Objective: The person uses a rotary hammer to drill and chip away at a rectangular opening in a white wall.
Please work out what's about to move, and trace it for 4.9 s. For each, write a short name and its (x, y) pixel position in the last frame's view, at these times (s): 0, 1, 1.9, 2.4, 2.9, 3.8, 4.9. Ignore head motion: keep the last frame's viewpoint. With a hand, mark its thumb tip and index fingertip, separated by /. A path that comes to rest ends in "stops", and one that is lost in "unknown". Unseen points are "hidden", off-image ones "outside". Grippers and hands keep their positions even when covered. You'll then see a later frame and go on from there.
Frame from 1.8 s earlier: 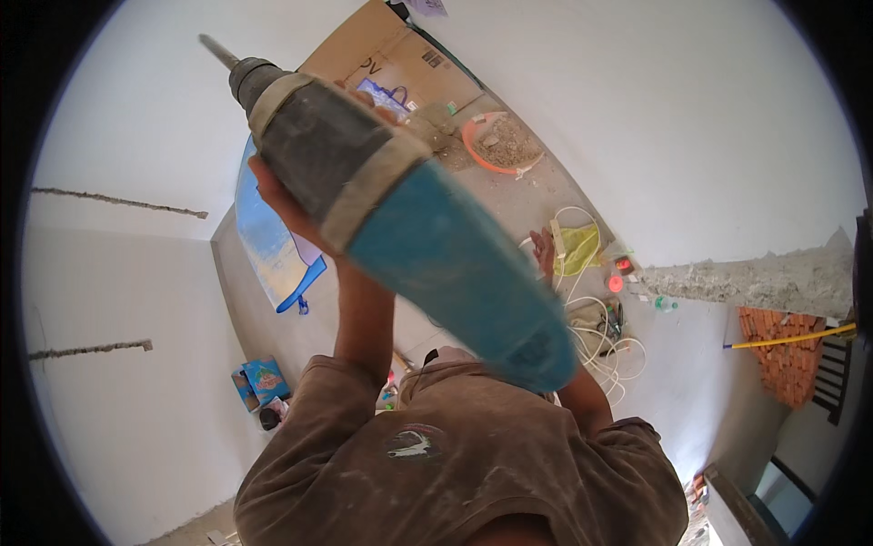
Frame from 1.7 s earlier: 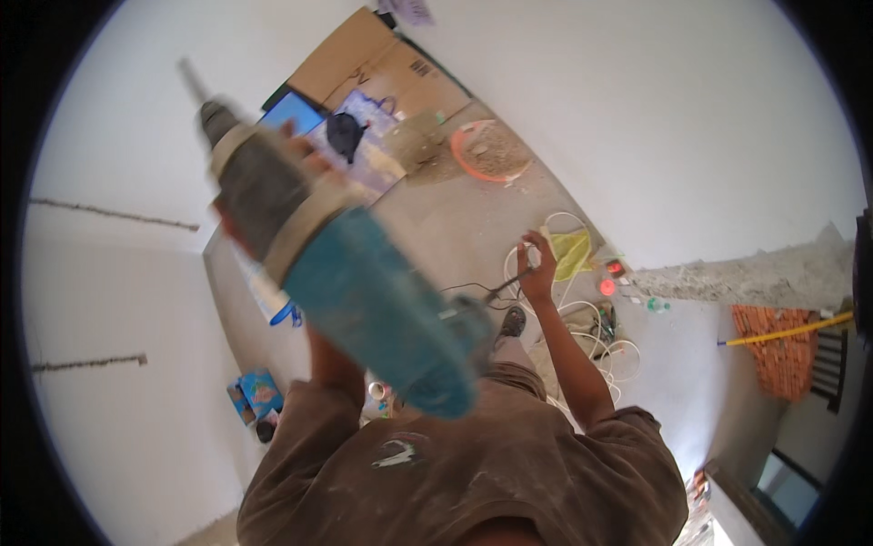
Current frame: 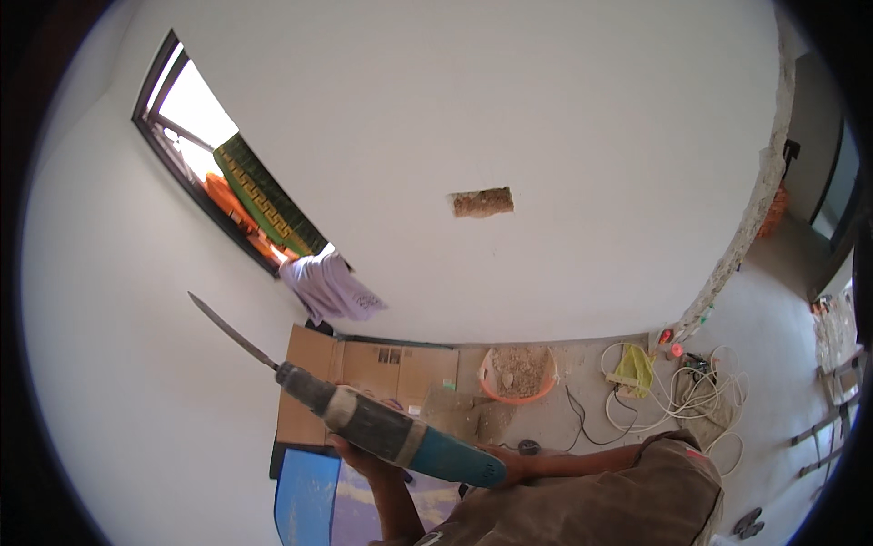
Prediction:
teal rotary hammer with chisel bit: (396, 438) (469, 379) (435, 419) (452, 430) (476, 412) (482, 436) (512, 326)
left hand: (329, 439)/(343, 387) (446, 325)/(479, 335) (408, 385)/(442, 401) (425, 397)/(455, 404) (465, 385)/(484, 388) (462, 402)/(475, 399) (508, 277)/(527, 291)
right hand: (480, 489)/(457, 457) (452, 467)/(496, 431) (455, 481)/(470, 433) (475, 422)/(470, 418) (497, 416)/(496, 398) (497, 420)/(486, 414) (500, 399)/(533, 362)

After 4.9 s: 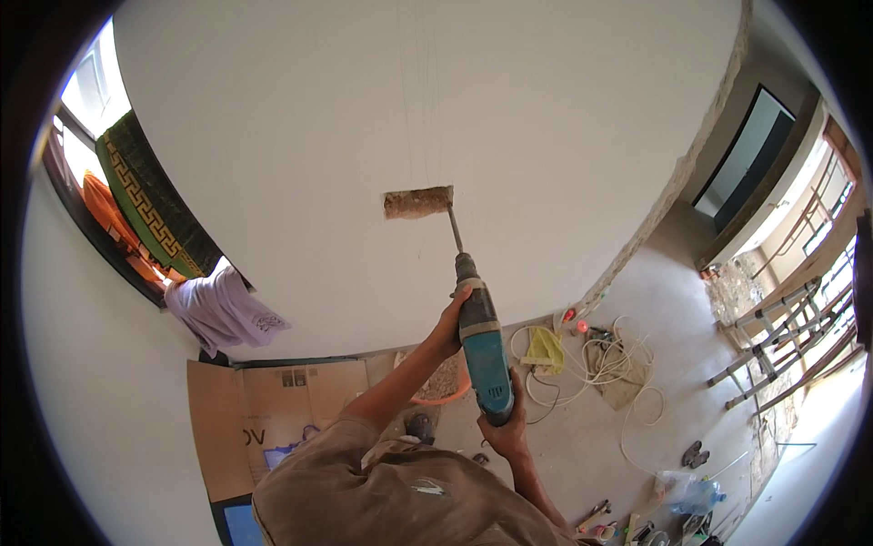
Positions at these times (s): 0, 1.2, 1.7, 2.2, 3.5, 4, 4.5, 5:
teal rotary hammer with chisel bit: (482, 336) (429, 332) (438, 324) (409, 342) (436, 345) (478, 313) (507, 201) (485, 195)
left hand: (469, 285)/(484, 296) (423, 279)/(443, 299) (429, 274)/(449, 290) (395, 294)/(417, 307) (420, 295)/(435, 305) (452, 263)/(477, 275) (459, 174)/(503, 181) (444, 172)/(489, 170)
right hand: (486, 413)/(515, 369) (414, 421)/(455, 373) (425, 417)/(465, 367) (410, 438)/(443, 381) (440, 431)/(469, 379) (474, 408)/(513, 357) (523, 219)/(548, 203) (483, 218)/(519, 192)

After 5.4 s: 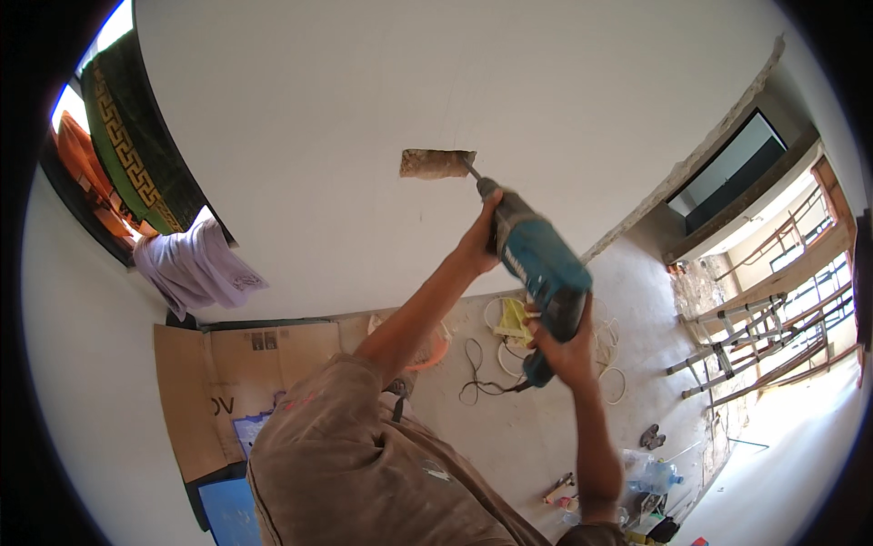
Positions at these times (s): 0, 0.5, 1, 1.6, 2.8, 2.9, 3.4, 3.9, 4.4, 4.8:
teal rotary hammer with chisel bit: (529, 248) (484, 273) (419, 280) (457, 286) (454, 313) (451, 305) (435, 303) (465, 292) (505, 303) (485, 293)
left hand: (496, 190)/(524, 205) (463, 222)/(485, 236) (409, 228)/(445, 242) (442, 237)/(467, 258) (449, 256)/(466, 274) (448, 251)/(462, 268) (435, 245)/(453, 265) (465, 231)/(476, 250) (487, 237)/(500, 250) (474, 231)/(488, 247)
right hand: (534, 324)/(568, 283) (479, 360)/(524, 316) (399, 373)/(434, 321) (439, 381)/(480, 335) (428, 387)/(470, 356) (425, 379)/(466, 350) (407, 373)/(450, 344) (434, 374)/(459, 352) (498, 381)/(506, 359) (468, 371)/(489, 339)

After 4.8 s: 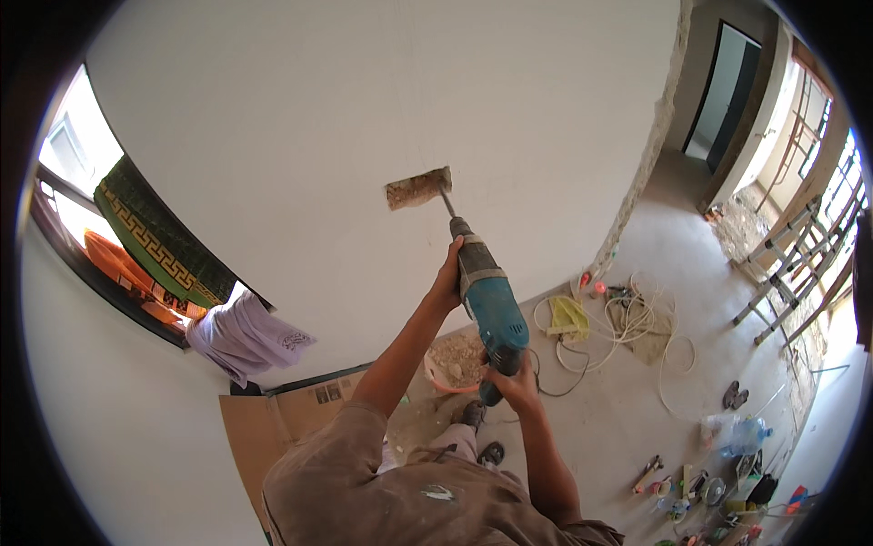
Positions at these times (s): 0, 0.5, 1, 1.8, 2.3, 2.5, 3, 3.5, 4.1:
teal rotary hammer with chisel bit: (487, 287) (485, 279) (487, 277) (485, 290) (471, 245) (466, 257) (512, 292) (509, 236) (511, 305)
left hand: (460, 233)/(483, 244) (461, 230)/(484, 241) (462, 225)/(483, 238) (457, 242)/(483, 253) (440, 207)/(474, 217) (441, 215)/(471, 227) (478, 237)/(500, 249) (463, 199)/(498, 212) (483, 247)/(486, 262)
right hand: (488, 364)/(503, 329) (484, 363)/(510, 321) (484, 361)/(501, 327) (492, 381)/(521, 327) (472, 323)/(512, 254) (464, 342)/(503, 279) (520, 371)/(527, 342) (536, 319)/(544, 284) (516, 378)/(518, 352)

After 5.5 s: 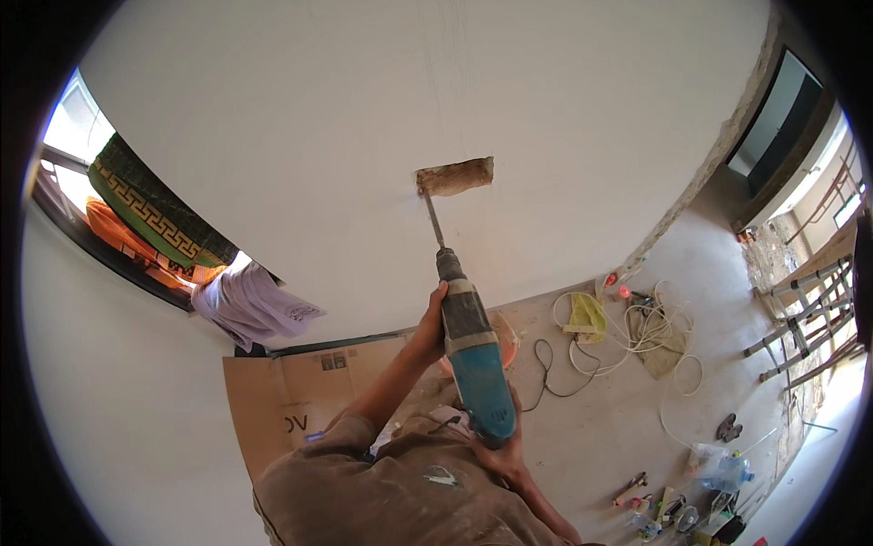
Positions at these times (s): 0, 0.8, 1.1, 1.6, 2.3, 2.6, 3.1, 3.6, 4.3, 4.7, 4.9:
teal rotary hammer with chisel bit: (472, 344) (457, 332) (488, 346) (454, 323) (500, 344) (513, 330) (524, 337) (533, 351) (478, 335) (487, 335) (515, 328)
left hand: (441, 280)/(469, 292) (435, 268)/(459, 283) (468, 278)/(489, 293) (431, 260)/(457, 274) (463, 275)/(483, 286) (474, 275)/(487, 285) (489, 281)/(497, 285) (494, 293)/(501, 294) (447, 271)/(467, 279) (464, 271)/(480, 282) (498, 266)/(511, 278)
right hand: (474, 434)/(511, 380) (456, 417)/(493, 370) (475, 440)/(510, 394) (456, 415)/(489, 363) (506, 440)/(513, 402) (540, 423)/(539, 393) (545, 439)/(545, 414) (546, 451)/(546, 426) (485, 424)/(515, 371) (485, 423)/(491, 402) (492, 420)/(499, 403)

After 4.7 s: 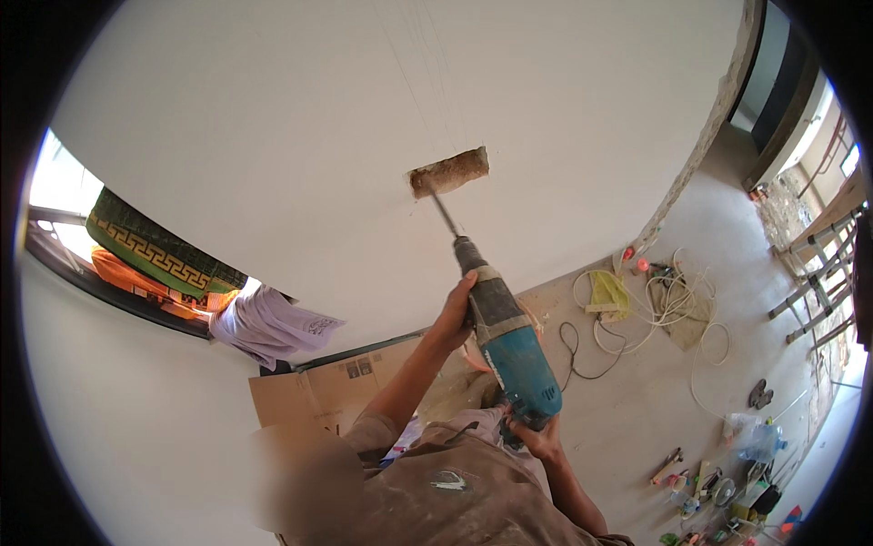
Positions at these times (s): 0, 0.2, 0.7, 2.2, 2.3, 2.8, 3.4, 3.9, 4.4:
teal rotary hammer with chisel bit: (505, 332) (533, 322) (545, 315) (511, 324) (511, 310) (518, 301) (472, 333) (445, 324) (472, 344)
left hand: (474, 268)/(493, 277) (509, 259)/(524, 270) (517, 246)/(538, 258) (506, 248)/(512, 264) (502, 238)/(510, 256) (505, 224)/(516, 245) (443, 260)/(463, 273) (414, 248)/(445, 269) (438, 265)/(462, 285)
right hand: (511, 422)/(515, 400) (517, 419)/(523, 400) (535, 410)/(557, 376) (499, 405)/(525, 365) (496, 400)/(531, 354) (507, 390)/(545, 342) (485, 422)/(510, 367) (453, 418)/(489, 360) (481, 439)/(521, 383)

